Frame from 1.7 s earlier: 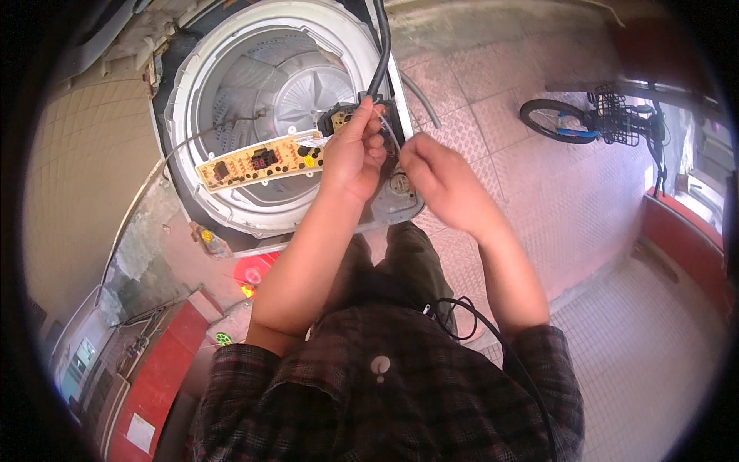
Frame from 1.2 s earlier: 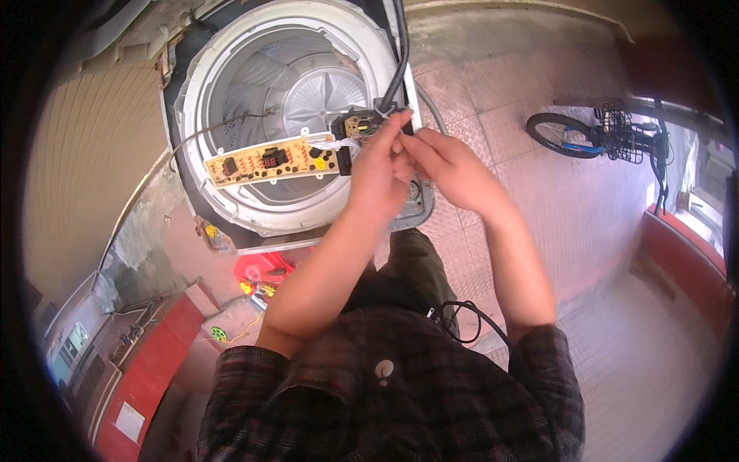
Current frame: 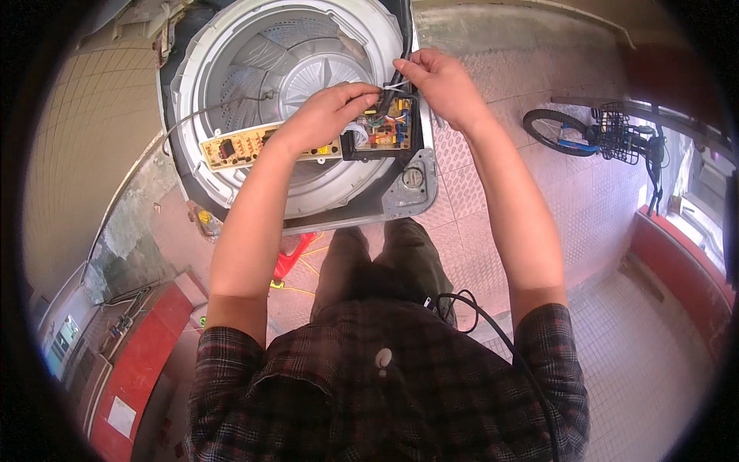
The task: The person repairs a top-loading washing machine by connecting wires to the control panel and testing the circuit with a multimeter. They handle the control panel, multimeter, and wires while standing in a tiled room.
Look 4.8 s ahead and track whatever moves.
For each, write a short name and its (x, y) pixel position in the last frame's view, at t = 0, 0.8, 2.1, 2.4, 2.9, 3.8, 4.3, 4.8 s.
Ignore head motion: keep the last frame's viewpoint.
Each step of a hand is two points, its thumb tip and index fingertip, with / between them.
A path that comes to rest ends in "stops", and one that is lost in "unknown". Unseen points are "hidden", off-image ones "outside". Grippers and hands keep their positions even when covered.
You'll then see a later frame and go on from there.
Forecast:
left hand: (375, 102)/(376, 93) (390, 98)/(395, 99) (393, 101)/(396, 100) (394, 102)/(395, 100) (393, 103)/(394, 101) (395, 102)/(398, 98) stops
right hand: (399, 63)/(407, 74) (394, 87)/(410, 90) (418, 84)/(414, 90) (416, 85)/(413, 92) (413, 74)/(417, 76) (410, 89)/(415, 92) (414, 87)/(418, 93) (408, 88)/(412, 92)

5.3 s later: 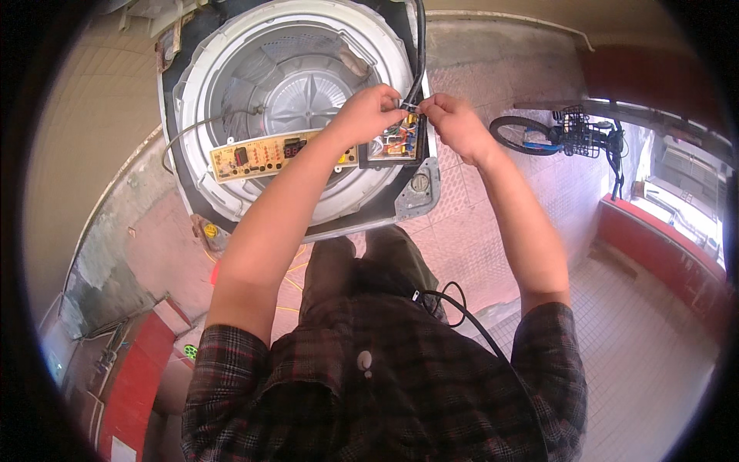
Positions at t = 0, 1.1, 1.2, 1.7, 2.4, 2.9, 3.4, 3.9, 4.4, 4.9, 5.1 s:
left hand: (404, 114)/(395, 99) (397, 110)/(393, 99) (398, 110)/(393, 98) (397, 109)/(394, 100) (396, 109)/(392, 101) (394, 106)/(396, 99) (397, 104)/(396, 100) (401, 103)/(398, 89) (370, 117)/(365, 115) (333, 308)/(324, 299) (326, 311)/(317, 303)
right hand: (424, 106)/(419, 115) (416, 109)/(413, 112) (416, 109)/(413, 112) (414, 110)/(408, 111) (417, 106)/(409, 111) (404, 100)/(401, 106) (405, 99)/(404, 106) (472, 71)/(453, 71) (448, 168)/(436, 168) (373, 275)/(374, 266) (350, 282)/(353, 273)

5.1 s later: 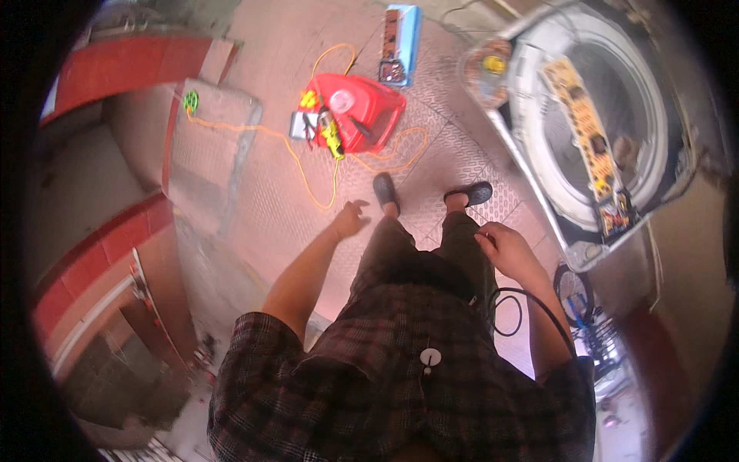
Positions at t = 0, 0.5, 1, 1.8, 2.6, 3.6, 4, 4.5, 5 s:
white zip tie: (653, 231) (653, 231) (653, 231) (653, 231) (646, 199) (645, 196) (646, 197) hidden hidden
red-handled pliers: (309, 128) (309, 128) (304, 136) (601, 251) (616, 217) (618, 214) (619, 213) (630, 217) (547, 257)
left hand: (368, 219)/(368, 205) (314, 150)/(315, 152) (300, 157)/(305, 156) (572, 254)/(566, 245) (637, 203)/(630, 191) (636, 201)/(629, 189) (638, 201)/(631, 189) (655, 193)/(646, 181) (367, 190)/(359, 207)
right hand: (480, 239)/(483, 235) (433, 239)/(438, 238) (436, 227)/(439, 226) (597, 251)/(586, 236) (617, 220)/(609, 207) (620, 215)/(613, 203) (621, 215)/(615, 204) (626, 214)/(613, 216) (533, 259)/(531, 258)

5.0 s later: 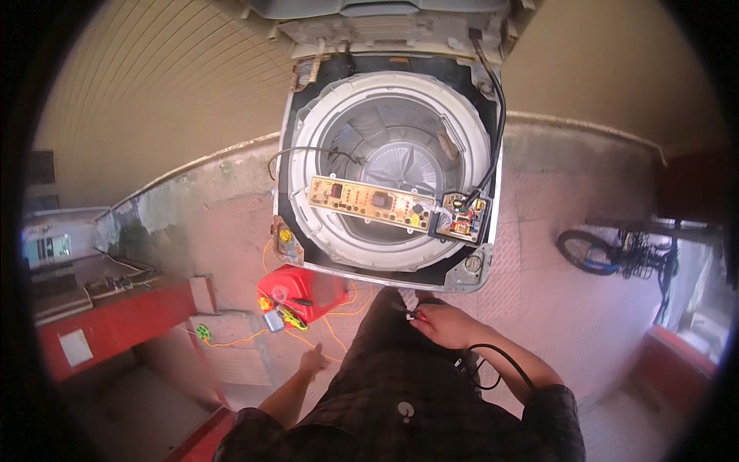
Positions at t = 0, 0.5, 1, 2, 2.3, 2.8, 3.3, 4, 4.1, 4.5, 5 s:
red-handled pliers: (416, 315) (313, 338) (302, 367) (281, 339) (272, 324) (265, 316) (274, 316) stops
left hand: (322, 341)/(327, 354) (333, 331)/(346, 323) (320, 360)/(327, 363) (302, 335)/(299, 336) (291, 324)/(286, 327) (283, 315)/(278, 321) (292, 316)/(282, 322) (322, 338)/(310, 333) (325, 336)/(314, 330) (336, 307)/(330, 296) (338, 243)/(333, 216)
right hand: (415, 322)/(424, 318) (344, 349)/(333, 327) (184, 438)/(175, 430) (460, 338)/(468, 335) (439, 343)/(447, 342) (440, 351)/(447, 350) (432, 357)/(440, 357) (394, 337)/(394, 329) (387, 322)/(384, 311) (449, 308)/(446, 298) (488, 242)/(494, 227)

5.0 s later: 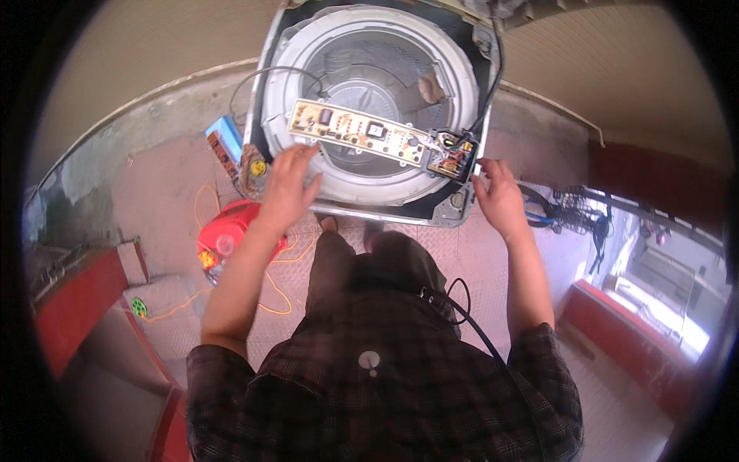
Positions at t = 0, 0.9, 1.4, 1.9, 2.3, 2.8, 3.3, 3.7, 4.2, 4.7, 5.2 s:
control panel circuit board assembly: (387, 137) (382, 139) (377, 138) (463, 89) (469, 90) (476, 63) (460, 112) (416, 149) (380, 158) (366, 142) (366, 142)
black wiring harness: (499, 76) (499, 76) (499, 76) (499, 76) (553, 46) (559, 20) (547, 57) (518, 84) (485, 82) hidden hidden
left hand: (317, 177)/(316, 146) (349, 152)/(369, 112) (326, 154)/(360, 94) (358, 104)/(406, 24) (392, 96)/(433, 27) (396, 71)/(436, 2) (382, 128)/(417, 59) (360, 167)/(390, 112) (342, 177)/(360, 131) (350, 209)/(342, 172) (308, 316)/(298, 307)
right hand: (477, 179)/(481, 166) (461, 171)/(467, 169) (485, 164)/(482, 150) (591, 111)/(571, 88) (578, 51)/(556, 36) (582, 21)/(566, 12) (572, 66)/(547, 56) (512, 129)/(493, 130) (473, 143)/(466, 141) (477, 180)/(468, 173) (358, 273)/(352, 267)

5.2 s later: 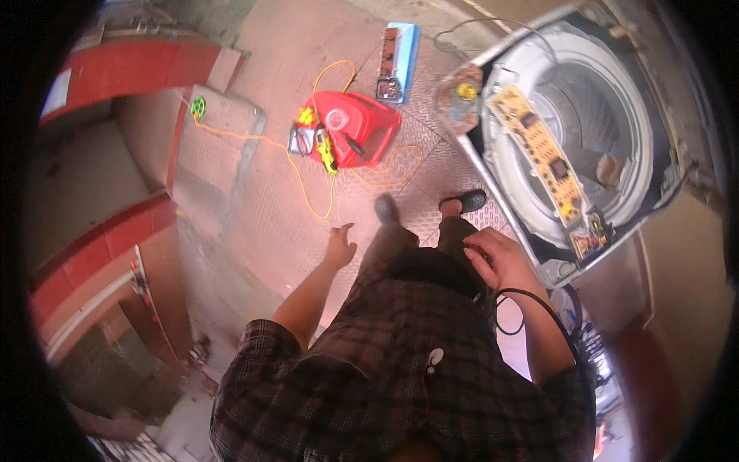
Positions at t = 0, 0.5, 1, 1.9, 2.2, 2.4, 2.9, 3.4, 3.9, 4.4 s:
red-handled pliers: (300, 140) (300, 140) (300, 140) (284, 194) (288, 174) (287, 163) stops
left hand: (352, 240)/(351, 225) (318, 202)/(315, 198) (313, 150)/(298, 150) (294, 191)/(296, 192) (299, 166)/(302, 170) (296, 154)/(300, 158) stops
right hand: (471, 254)/(471, 245) (389, 241)/(394, 234) (370, 211)/(375, 207) (317, 168)/(321, 166) (316, 155)/(318, 154) (314, 154)/(316, 153) (309, 157)/(314, 156) (309, 154)/(311, 150) stops

